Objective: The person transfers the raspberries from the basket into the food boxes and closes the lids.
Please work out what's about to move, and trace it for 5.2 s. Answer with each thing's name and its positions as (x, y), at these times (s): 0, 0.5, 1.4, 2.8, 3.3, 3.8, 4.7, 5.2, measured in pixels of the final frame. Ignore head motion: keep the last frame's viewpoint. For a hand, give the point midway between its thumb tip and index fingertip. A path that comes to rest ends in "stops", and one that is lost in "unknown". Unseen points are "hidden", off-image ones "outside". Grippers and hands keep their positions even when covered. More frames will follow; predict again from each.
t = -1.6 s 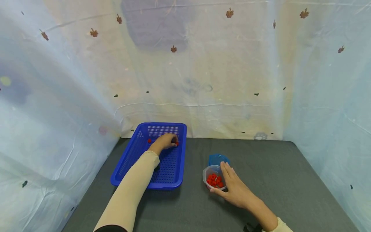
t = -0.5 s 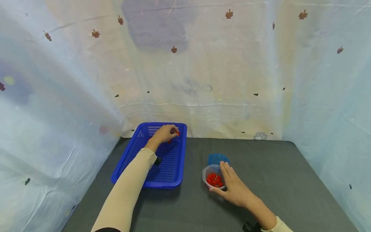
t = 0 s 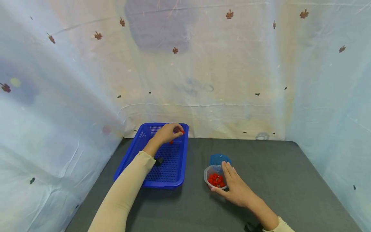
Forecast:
red raspberry: (183, 133) (187, 136) (205, 153) hidden hidden hidden hidden hidden
left hand: (180, 134) (185, 137) (202, 155) (209, 158) (199, 146) (189, 134) (175, 132) (171, 137)

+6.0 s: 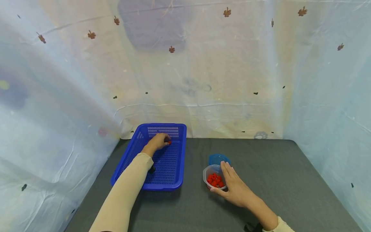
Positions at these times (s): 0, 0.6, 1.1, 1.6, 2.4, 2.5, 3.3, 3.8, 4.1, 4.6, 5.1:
red raspberry: (169, 142) (169, 143) (168, 144) (170, 139) (176, 134) (177, 134) (195, 145) (206, 156) (209, 159) hidden hidden
left hand: (166, 143) (167, 145) (166, 145) (168, 139) (174, 136) (175, 136) (193, 147) (204, 158) (207, 161) (208, 160) (197, 146)

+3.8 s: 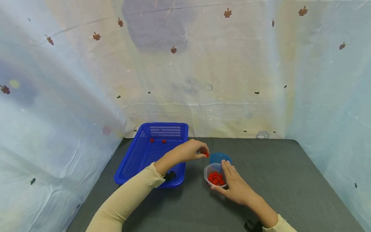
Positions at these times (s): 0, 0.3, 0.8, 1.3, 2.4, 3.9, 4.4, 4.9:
left hand: (205, 157) (208, 160) (209, 159) (198, 144) (172, 132) (161, 141) (160, 142) (160, 144)

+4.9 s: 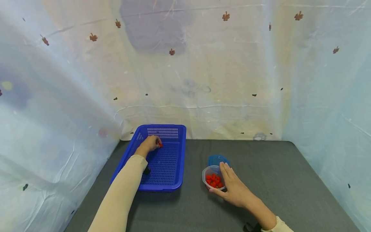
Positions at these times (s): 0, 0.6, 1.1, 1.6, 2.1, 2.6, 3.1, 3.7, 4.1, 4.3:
red raspberry: (161, 145) (162, 145) (164, 140) (171, 135) (179, 136) (188, 144) (201, 155) (211, 163) hidden hidden
left hand: (157, 146) (159, 145) (162, 140) (168, 136) (175, 137) (185, 145) (198, 156) (208, 164) (211, 167) (210, 166)

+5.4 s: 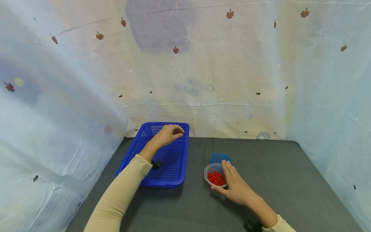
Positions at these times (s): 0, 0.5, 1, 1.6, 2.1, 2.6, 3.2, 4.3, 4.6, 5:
red raspberry: hidden hidden hidden hidden hidden (154, 141) (156, 141) (175, 141) (184, 145) (195, 152)
left hand: (181, 135) (166, 133) (157, 134) (151, 137) (151, 139) (151, 142) (153, 140) (173, 141) (182, 145) (193, 152)

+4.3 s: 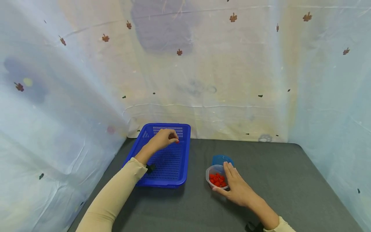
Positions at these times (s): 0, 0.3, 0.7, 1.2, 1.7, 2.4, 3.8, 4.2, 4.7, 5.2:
red raspberry: (177, 142) (186, 145) (197, 153) (209, 162) (217, 170) hidden hidden hidden hidden hidden
left hand: (176, 141) (184, 145) (195, 153) (208, 162) (215, 171) (218, 173) (207, 162) (213, 160) (212, 155) (213, 154)

